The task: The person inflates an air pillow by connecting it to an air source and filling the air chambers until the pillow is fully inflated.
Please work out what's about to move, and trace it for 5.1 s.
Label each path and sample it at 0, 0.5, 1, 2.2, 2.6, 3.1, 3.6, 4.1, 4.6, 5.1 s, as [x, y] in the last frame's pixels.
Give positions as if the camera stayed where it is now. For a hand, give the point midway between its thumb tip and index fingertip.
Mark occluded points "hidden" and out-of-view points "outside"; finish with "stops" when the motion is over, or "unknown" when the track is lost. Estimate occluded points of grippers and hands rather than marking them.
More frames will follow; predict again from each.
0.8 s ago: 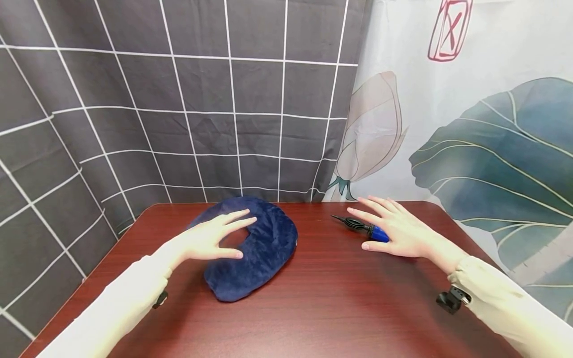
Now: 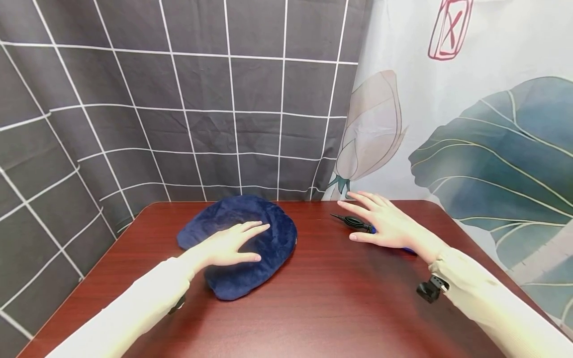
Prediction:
navy U-shaped air pillow: [270, 239] [270, 239] [270, 239] [260, 232] stops
left hand: [268, 243] [278, 250] [286, 258] [281, 267] [280, 270] [280, 271] [280, 272] stops
right hand: [349, 221] [337, 220] [327, 217] [307, 229] [304, 236] [299, 244] [298, 245] [300, 245] [302, 246] [304, 249]

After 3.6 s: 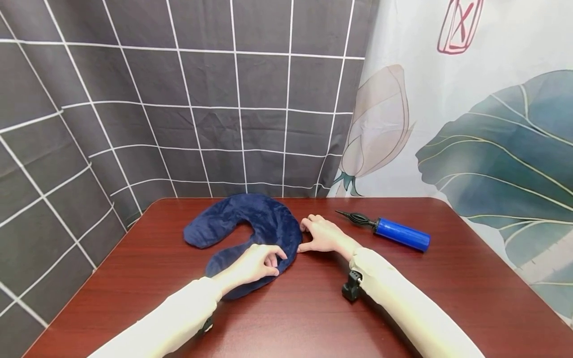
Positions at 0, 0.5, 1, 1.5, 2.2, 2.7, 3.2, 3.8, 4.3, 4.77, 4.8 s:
left hand: [285, 268] [285, 268] [285, 269] [288, 271] [288, 270] [288, 273] [285, 280] [280, 287] [274, 290] [265, 283] [264, 283]
right hand: [303, 242] [305, 242] [307, 242] [309, 245] [310, 246] [312, 245] [315, 243] stops

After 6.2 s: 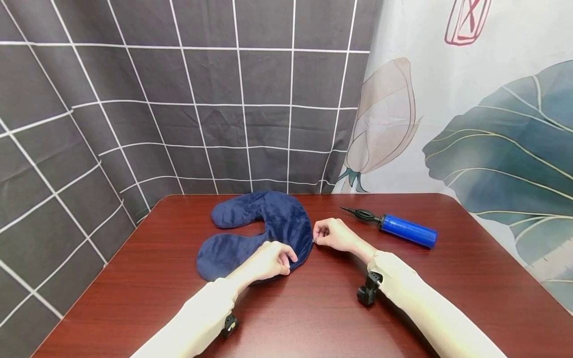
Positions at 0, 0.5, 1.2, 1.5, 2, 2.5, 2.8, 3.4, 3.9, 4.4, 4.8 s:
left hand: [295, 269] [290, 279] [283, 282] [279, 281] [275, 281] [277, 281] [290, 275] [291, 279] [287, 284] stops
right hand: [320, 241] [321, 236] [329, 234] [334, 231] [335, 228] [335, 227] [335, 228] [335, 225] [337, 222] [337, 218] [333, 215]

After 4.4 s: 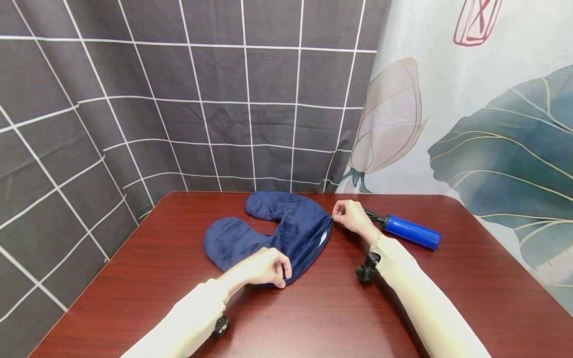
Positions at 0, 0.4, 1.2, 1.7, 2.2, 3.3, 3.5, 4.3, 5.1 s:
navy U-shaped air pillow: [289, 236] [289, 235] [288, 236] [287, 235] [286, 236] [286, 226] [285, 225] [286, 226] [287, 238]
left hand: [289, 285] [289, 284] [289, 285] [289, 285] [289, 284] [304, 256] [312, 250] [310, 249] [284, 237]
right hand: [340, 218] [337, 215] [333, 221] [327, 230] [328, 237] [327, 237] [327, 237] [326, 238] [324, 240]

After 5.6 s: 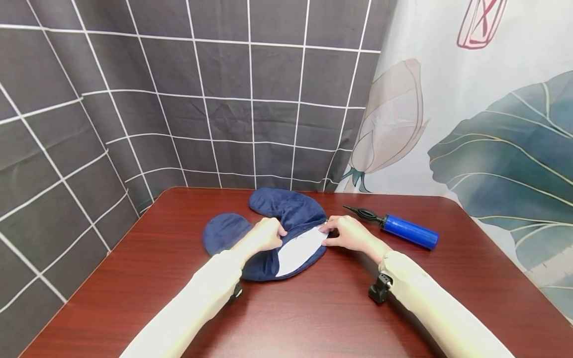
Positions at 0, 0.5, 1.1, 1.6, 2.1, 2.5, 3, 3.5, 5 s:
navy U-shaped air pillow: [287, 235] [292, 235] [290, 236] [290, 237] [288, 238] [288, 238] [288, 239] [289, 239] [280, 250]
left hand: [286, 239] [294, 237] [299, 240] [296, 243] [291, 243] [292, 243] [291, 243] [291, 243] [307, 240]
right hand: [323, 239] [323, 239] [323, 239] [324, 239] [326, 238] [320, 237] [307, 239] [313, 238] [316, 241]

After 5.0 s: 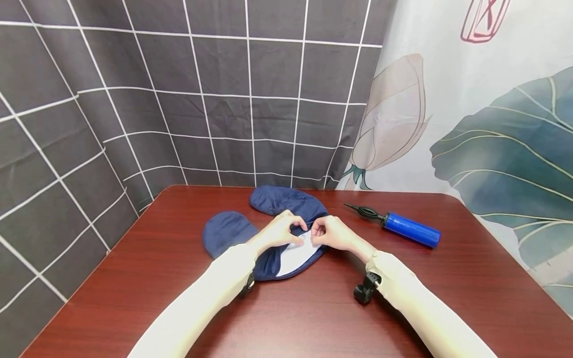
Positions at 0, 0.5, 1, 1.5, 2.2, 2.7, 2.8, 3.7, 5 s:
blue hand pump with black nozzle: [398, 225] [398, 225] [398, 225] [398, 225] [398, 225] [398, 225] [397, 222] [393, 225] [364, 239]
right hand: [316, 240] [317, 239] [314, 236] [311, 232] [338, 230] [366, 220] [378, 215] [390, 226] [362, 241]

